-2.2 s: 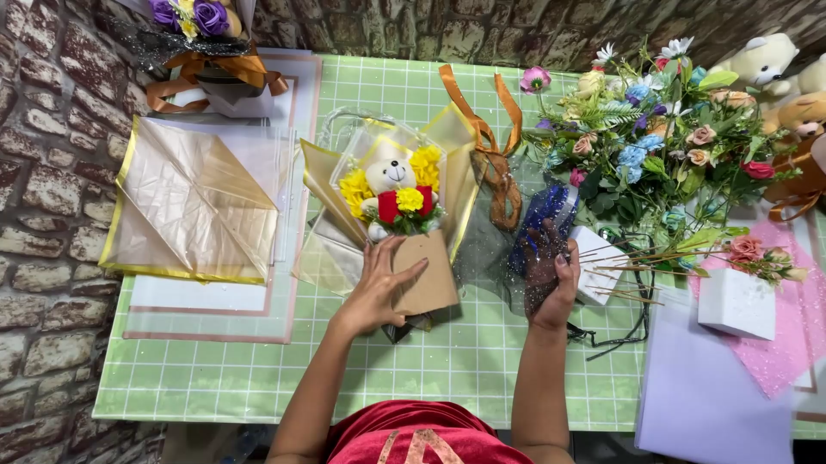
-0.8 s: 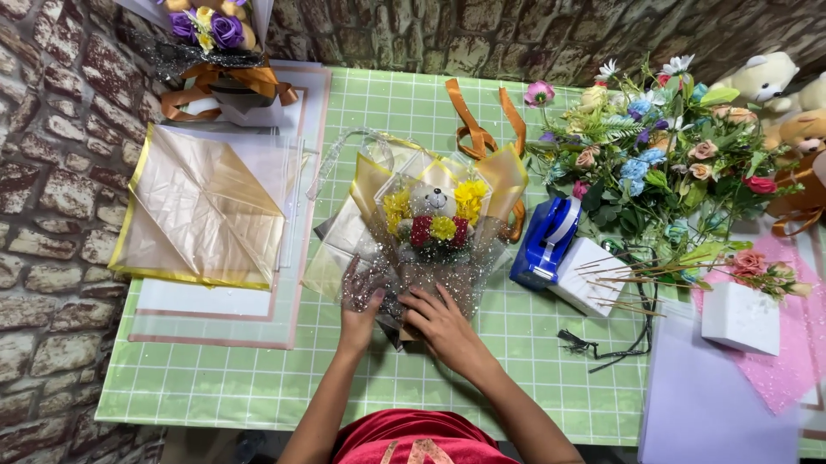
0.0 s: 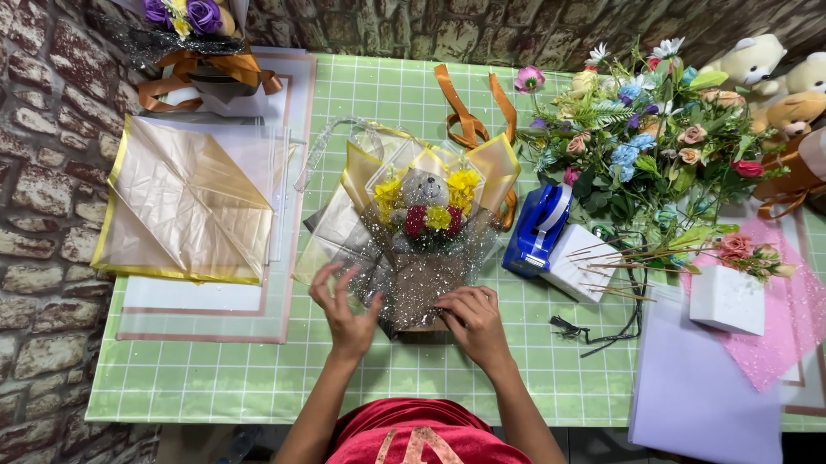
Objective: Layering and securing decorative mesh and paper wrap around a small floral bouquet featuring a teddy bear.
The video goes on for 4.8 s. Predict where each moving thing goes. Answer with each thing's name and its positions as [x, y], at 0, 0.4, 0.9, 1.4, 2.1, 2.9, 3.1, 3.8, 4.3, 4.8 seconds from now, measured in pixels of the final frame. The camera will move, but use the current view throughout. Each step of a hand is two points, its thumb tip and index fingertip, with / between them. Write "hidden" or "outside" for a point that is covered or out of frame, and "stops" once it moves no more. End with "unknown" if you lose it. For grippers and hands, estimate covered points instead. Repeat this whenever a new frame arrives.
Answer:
black speckled mesh sheet: [423, 251] [418, 257] [421, 289] [423, 285] [408, 287] [434, 276] stops
left hand: [381, 288]/[358, 264] [400, 307]/[410, 305] [370, 330]/[374, 331] [364, 314]/[366, 304] [359, 297]/[356, 295] [374, 275]/[375, 273] [372, 275]/[373, 273] [371, 259]/[369, 256] [377, 262]/[348, 243] [379, 261]/[376, 260]
right hand: [443, 310]/[436, 309] [434, 301]/[429, 295] [490, 294]/[492, 297] [479, 297]/[478, 298] [453, 267]/[463, 274] [496, 271]/[495, 273] [490, 273]/[494, 276] [487, 258]/[495, 264] [485, 263]/[498, 259] [487, 270]/[491, 256]

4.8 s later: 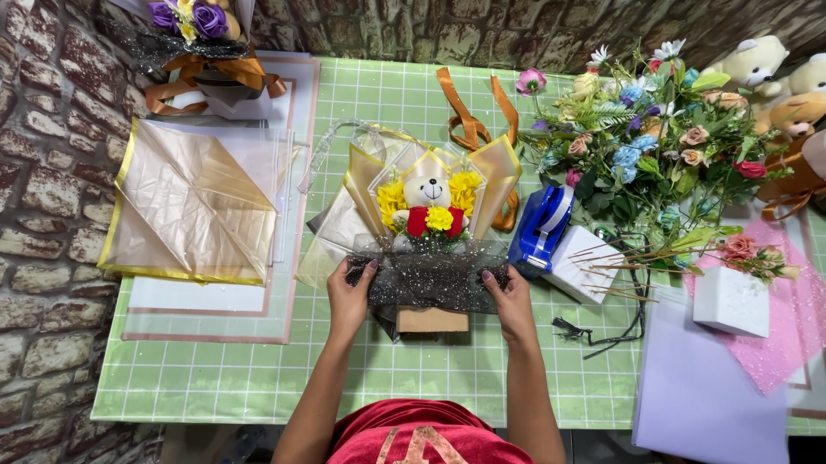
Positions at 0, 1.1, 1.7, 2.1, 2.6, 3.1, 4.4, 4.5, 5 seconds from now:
black speckled mesh sheet: [430, 276] [439, 285] [443, 286] [443, 282] [449, 282] [459, 266] [452, 240] stops
left hand: [381, 261]/[378, 261] [386, 285]/[399, 273] [421, 307]/[411, 259] [425, 302]/[412, 252] [420, 294]/[418, 250] [430, 270]/[396, 233] [418, 245]/[428, 219] [418, 246]/[427, 219] [419, 246]/[420, 216]
right hand: [489, 272]/[493, 258] [482, 283]/[483, 272] [458, 298]/[467, 277] [469, 280]/[471, 265] [455, 285]/[458, 273] [482, 258]/[490, 254] [460, 230]/[466, 220] [465, 231]/[469, 222] [438, 242]/[450, 224]

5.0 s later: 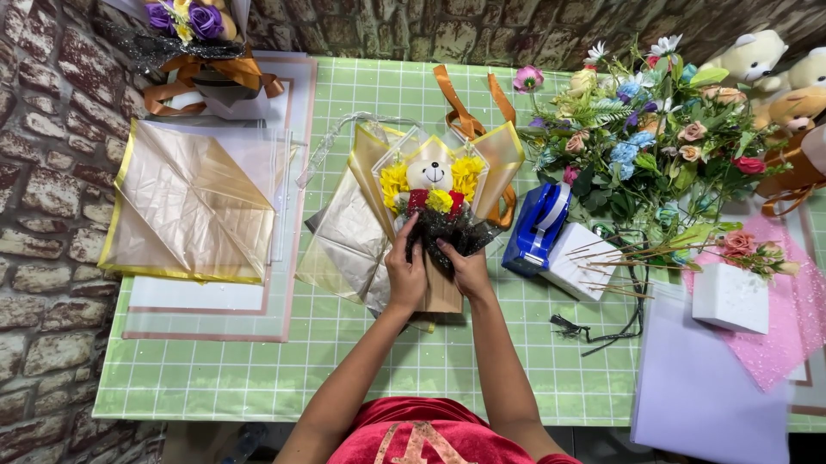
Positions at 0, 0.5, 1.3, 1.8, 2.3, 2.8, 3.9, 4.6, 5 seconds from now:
black speckled mesh sheet: [450, 236] [448, 236] [443, 237] [447, 234] [454, 235] [453, 235] [434, 224] [442, 227] [428, 224]
left hand: [416, 243]/[416, 212] [429, 240]/[434, 223] [414, 239]/[429, 223] [428, 245]/[427, 220] [436, 261]/[443, 225] [432, 246]/[441, 225] [423, 242]/[422, 213] [435, 246]/[439, 223] [410, 240]/[419, 214]
right hand: [435, 239]/[447, 220] [437, 237]/[447, 221] [449, 227]/[462, 222] [461, 224]/[472, 227] [449, 228]/[458, 217] [446, 230]/[454, 226] [439, 237]/[447, 211] [437, 246]/[457, 208] [447, 235]/[455, 211]

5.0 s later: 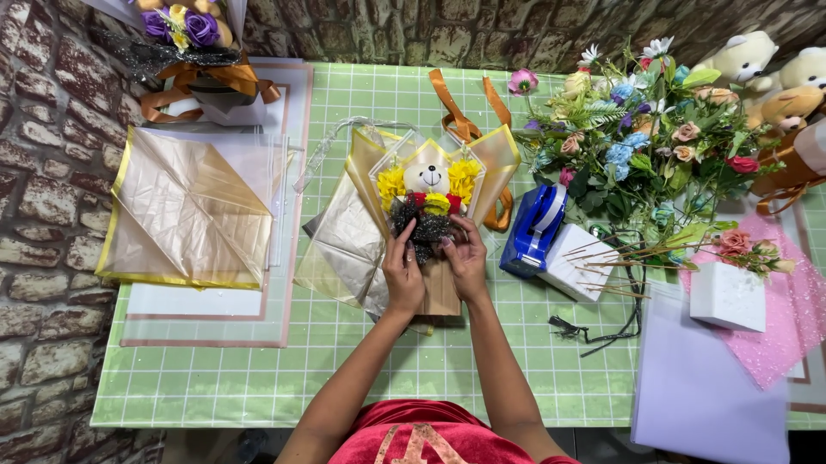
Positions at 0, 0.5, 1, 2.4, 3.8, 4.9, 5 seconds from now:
left hand: [407, 243]/[415, 218] [401, 245]/[363, 232] [404, 242]/[372, 227] [425, 251]/[416, 240] [422, 245]/[408, 222] [420, 259]/[422, 246] [423, 258]/[427, 243]
right hand: [444, 238]/[452, 214] [436, 242]/[438, 225] [425, 244]/[433, 233] [431, 246]/[438, 238] [436, 243]/[447, 225] [439, 248]/[442, 227] [439, 255]/[442, 229]

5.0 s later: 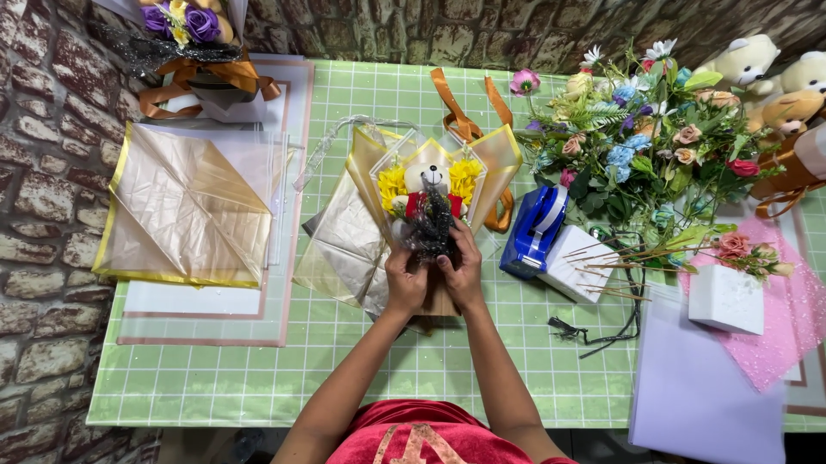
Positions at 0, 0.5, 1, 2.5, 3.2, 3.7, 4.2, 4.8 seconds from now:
black speckled mesh sheet: [431, 226] [462, 237] [460, 234] [444, 218] [441, 214] stops
left hand: [424, 258]/[428, 243] [428, 257]/[433, 235] [429, 247]/[415, 219] [409, 242]/[397, 227] [410, 243]/[378, 232] [412, 242]/[383, 233] [406, 240]/[380, 231] [406, 239]/[382, 232]
right hand: [441, 256]/[443, 229] [461, 246]/[464, 235] [469, 245]/[494, 224] [468, 236]/[520, 222] [422, 252]/[441, 236] [417, 255]/[419, 254] [477, 276]/[475, 269] [480, 282]/[477, 270]

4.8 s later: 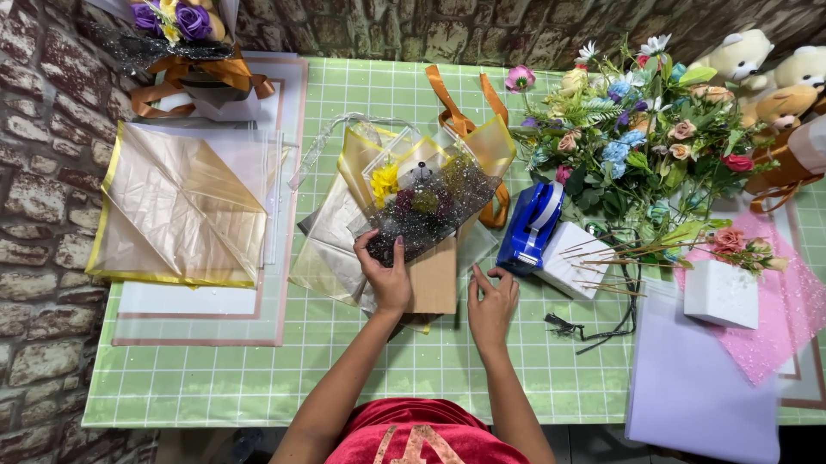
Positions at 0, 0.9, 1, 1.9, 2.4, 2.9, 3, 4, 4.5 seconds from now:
black speckled mesh sheet: [430, 210] [434, 209] [431, 208] [433, 225] [414, 235] [410, 238] stops
left hand: [400, 239]/[376, 232] [397, 240]/[382, 229] [398, 239]/[391, 229] [384, 235]/[363, 206] [347, 248]/[327, 211] [353, 256]/[337, 232] [355, 255]/[337, 235] [341, 249]/[342, 244] [367, 261]/[368, 257]
right hand: [475, 281]/[471, 268] [459, 253]/[464, 227] [454, 232]/[454, 206] [482, 236]/[499, 231] [471, 265]/[488, 245] [469, 253]/[482, 230] [466, 255]/[486, 229] [464, 257]/[468, 245] [459, 257]/[484, 220]

